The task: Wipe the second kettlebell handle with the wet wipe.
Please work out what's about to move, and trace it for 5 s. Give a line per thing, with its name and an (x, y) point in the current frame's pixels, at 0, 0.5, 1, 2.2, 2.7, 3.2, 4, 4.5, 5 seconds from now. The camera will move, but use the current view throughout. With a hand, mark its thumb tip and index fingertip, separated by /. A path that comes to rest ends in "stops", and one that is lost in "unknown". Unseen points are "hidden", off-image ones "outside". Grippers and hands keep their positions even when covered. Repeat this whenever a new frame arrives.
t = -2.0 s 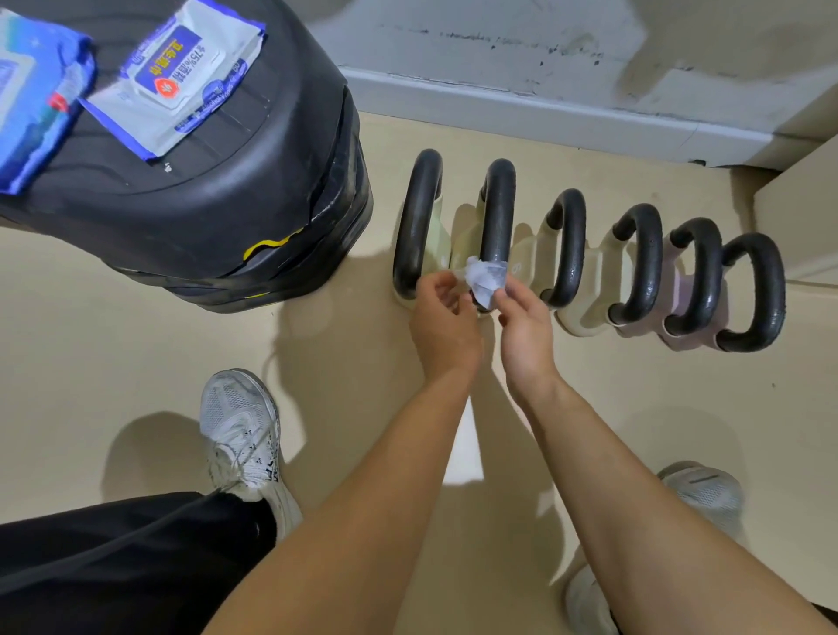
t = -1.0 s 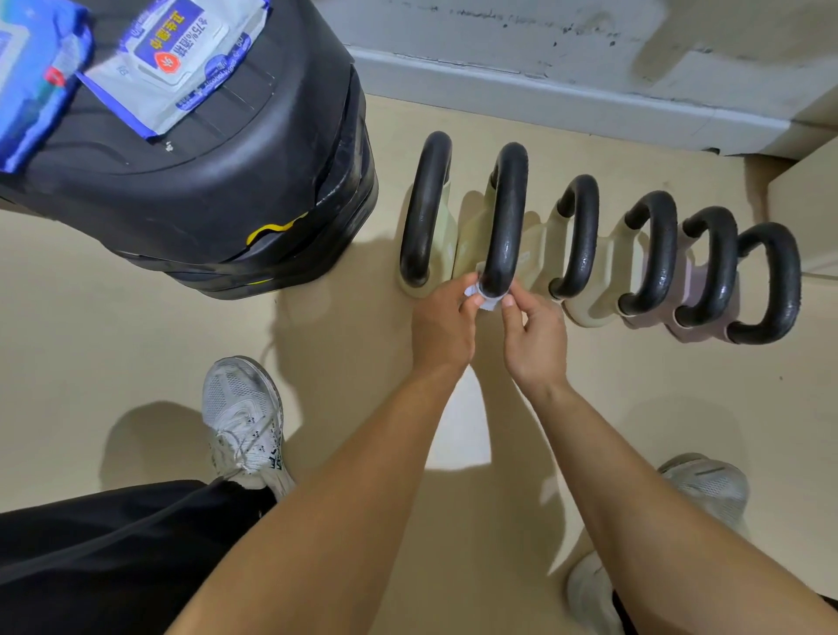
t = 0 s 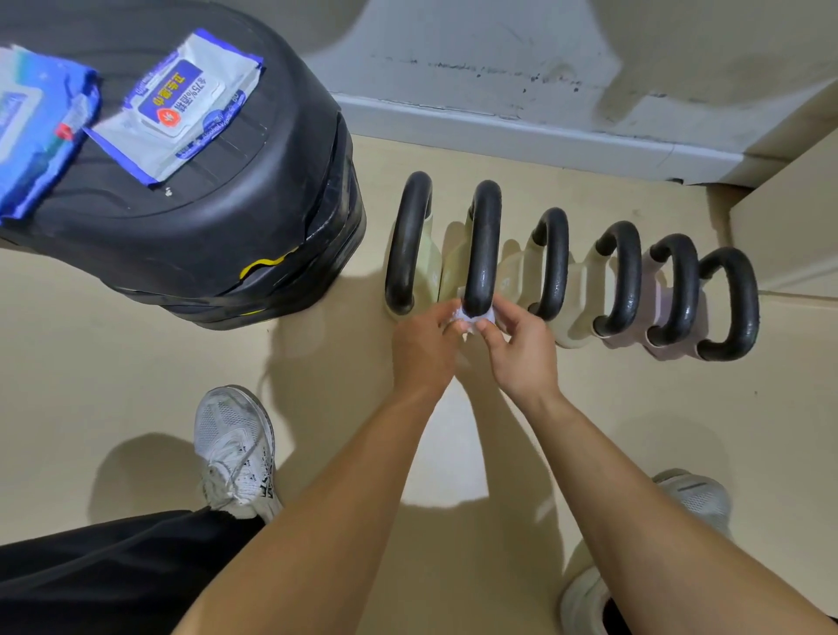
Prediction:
white wet wipe: (473, 319) (485, 238) (490, 267) (488, 176) hidden hidden hidden (473, 194) (488, 170)
left hand: (463, 322)/(465, 303) (481, 225)/(484, 257) (470, 254)/(468, 255) (462, 139)/(505, 175) (453, 178)/(498, 206) (461, 194)/(488, 212) (452, 145)/(477, 175) (446, 138)/(470, 169) (453, 174)/(475, 178)
right hand: (482, 319)/(481, 294) (493, 219)/(480, 254) (509, 288)/(504, 266) (542, 156)/(486, 178) (529, 185)/(476, 205) (537, 189)/(497, 208) (523, 158)/(489, 186) (531, 151)/(488, 181) (536, 199)/(499, 193)

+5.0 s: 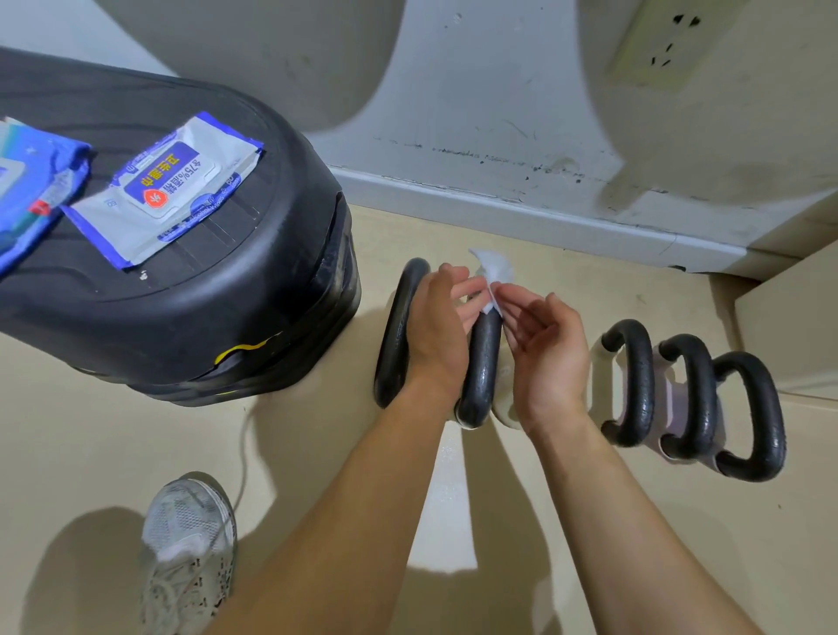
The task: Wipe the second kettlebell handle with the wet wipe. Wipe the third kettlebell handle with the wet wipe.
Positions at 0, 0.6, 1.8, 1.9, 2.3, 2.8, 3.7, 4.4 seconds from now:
white wet wipe: (491, 270) (490, 298) (480, 326) (478, 353) (482, 408) (612, 440) (570, 376) (568, 384)
left hand: (453, 272)/(477, 277) (471, 293)/(488, 336) (466, 330)/(496, 337) (464, 366)/(493, 373) (451, 433)/(464, 413) (581, 496)/(569, 430) (560, 402)/(566, 417) (552, 393)/(565, 428)
right hand: (542, 302)/(502, 293) (495, 321)/(468, 292) (498, 333)/(477, 308) (487, 370)/(483, 338) (489, 421)/(483, 411) (618, 461)/(609, 454) (572, 411)/(566, 377) (553, 445)/(574, 378)

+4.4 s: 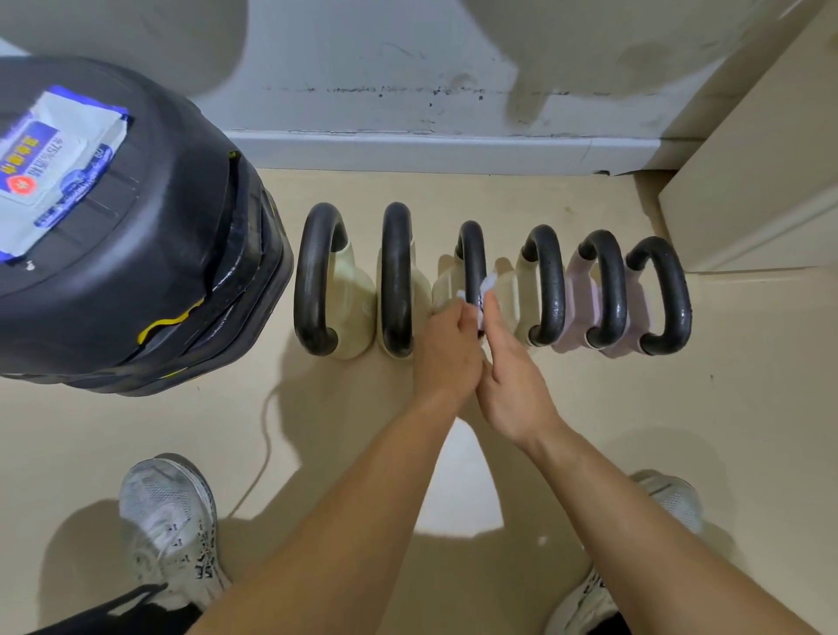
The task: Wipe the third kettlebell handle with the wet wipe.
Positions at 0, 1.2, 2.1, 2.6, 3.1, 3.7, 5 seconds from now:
white wet wipe: (481, 296) (473, 214) (475, 230) (475, 229) (476, 227) (475, 226) (479, 301)
left hand: (467, 308)/(482, 337) (451, 203)/(478, 212) (455, 204)/(484, 237) (446, 185)/(467, 236) (440, 201)/(460, 237) (442, 196)/(477, 233) (461, 298)/(480, 304)
right hand: (477, 356)/(487, 290) (510, 211)/(455, 231) (504, 236)/(463, 257) (506, 187)/(470, 233) (510, 206)/(481, 243) (510, 190)/(474, 238) (504, 307)/(470, 299)

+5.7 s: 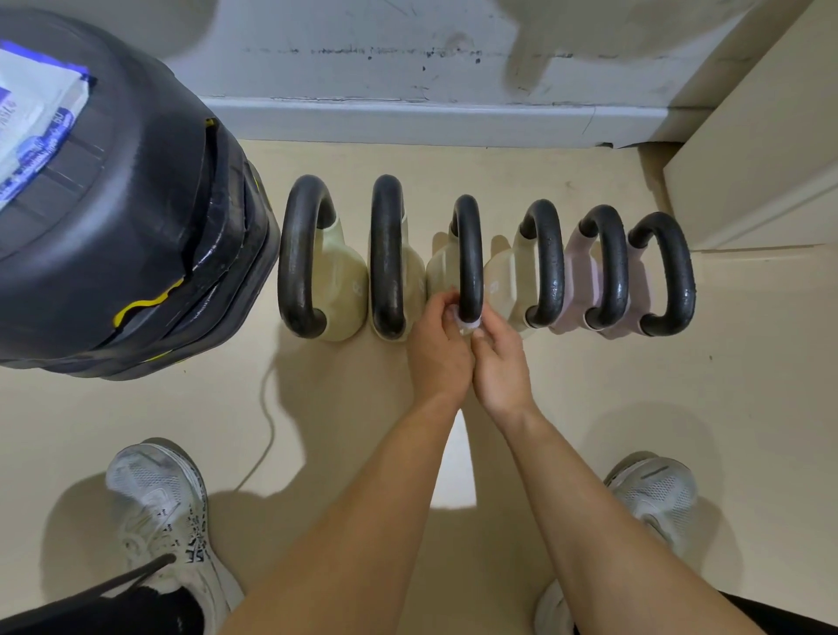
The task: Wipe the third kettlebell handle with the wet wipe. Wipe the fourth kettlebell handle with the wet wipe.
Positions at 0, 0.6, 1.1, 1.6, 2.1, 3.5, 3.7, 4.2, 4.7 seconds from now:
white wet wipe: (466, 323) (472, 317) (476, 300) (470, 312) (514, 301) (548, 301) (547, 264) (541, 313) (535, 324)
left hand: (454, 310)/(468, 297) (459, 319)/(460, 297) (464, 297)/(463, 293) (456, 323)/(461, 298) (500, 314)/(498, 302) (542, 306)/(549, 302) (545, 271)/(552, 294) (536, 325)/(533, 308) (534, 329)/(530, 302)
right hand: (476, 337)/(462, 297) (473, 321)/(464, 297) (475, 312)/(454, 302) (482, 321)/(468, 297) (534, 308)/(529, 284) (565, 306)/(564, 304) (568, 269)/(560, 264) (555, 327)/(555, 313) (543, 332)/(540, 304)

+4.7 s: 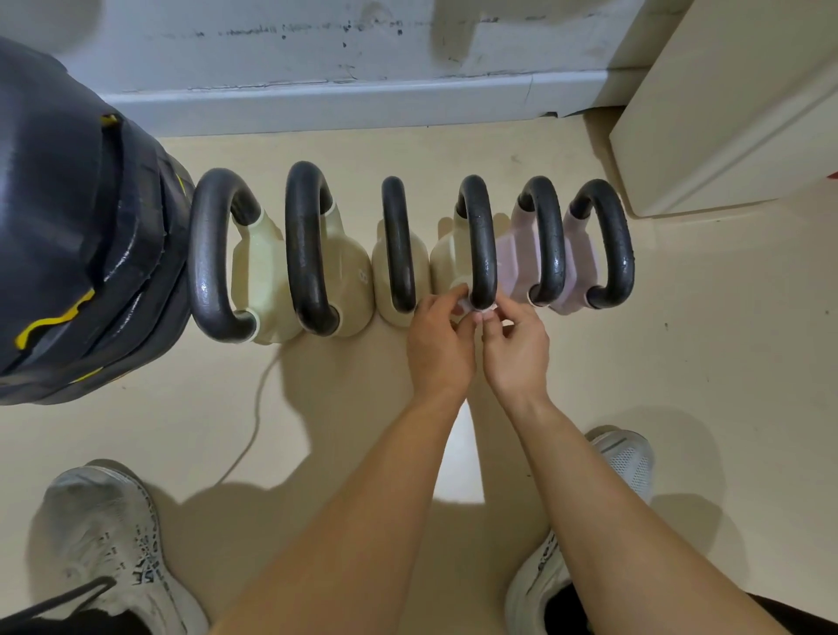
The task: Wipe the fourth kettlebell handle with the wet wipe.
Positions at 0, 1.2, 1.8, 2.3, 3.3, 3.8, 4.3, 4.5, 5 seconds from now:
white wet wipe: (477, 306) (486, 283) (481, 235) (482, 237) (466, 164) (477, 171) (459, 181) (458, 179) (456, 172)
left hand: (475, 313)/(470, 285) (482, 286)/(492, 292) (475, 232)/(487, 271) (475, 229)/(489, 264) (460, 171)/(478, 183) (437, 141)/(496, 173) (438, 195)/(475, 202) (458, 193)/(477, 203) (428, 132)/(463, 160)
right hand: (485, 314)/(481, 285) (493, 289)/(475, 287) (484, 236)/(485, 266) (483, 237)/(481, 270) (510, 144)/(462, 168) (539, 159)/(486, 188) (506, 152)/(464, 209) (505, 140)/(470, 186) (484, 105)/(447, 177)

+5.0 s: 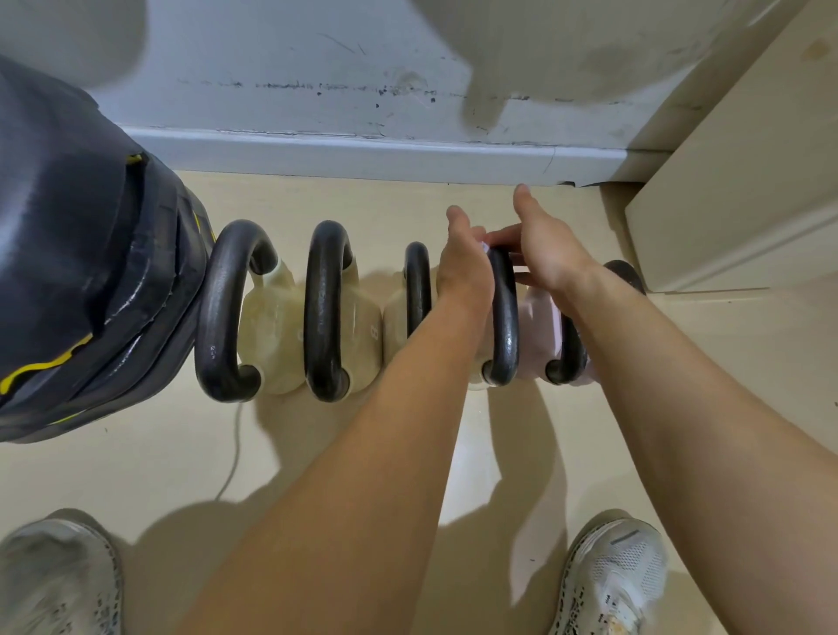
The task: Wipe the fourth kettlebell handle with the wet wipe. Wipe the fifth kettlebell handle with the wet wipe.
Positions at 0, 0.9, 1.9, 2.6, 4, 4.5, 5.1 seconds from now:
white wet wipe: (484, 246) hidden (509, 229) (497, 352) (577, 322) (573, 323) (579, 328)
left hand: (461, 207)/(490, 232) (448, 201)/(478, 247) (485, 216)/(532, 270) (489, 374)/(485, 366) (567, 330)/(573, 319) (557, 337)/(569, 317) (564, 343)/(591, 364)
right hand: (520, 187)/(474, 249) (526, 188)/(480, 266) (550, 221)/(478, 235) (504, 377)/(517, 349) (590, 330)/(574, 351) (575, 332)/(561, 338) (569, 345)/(562, 333)

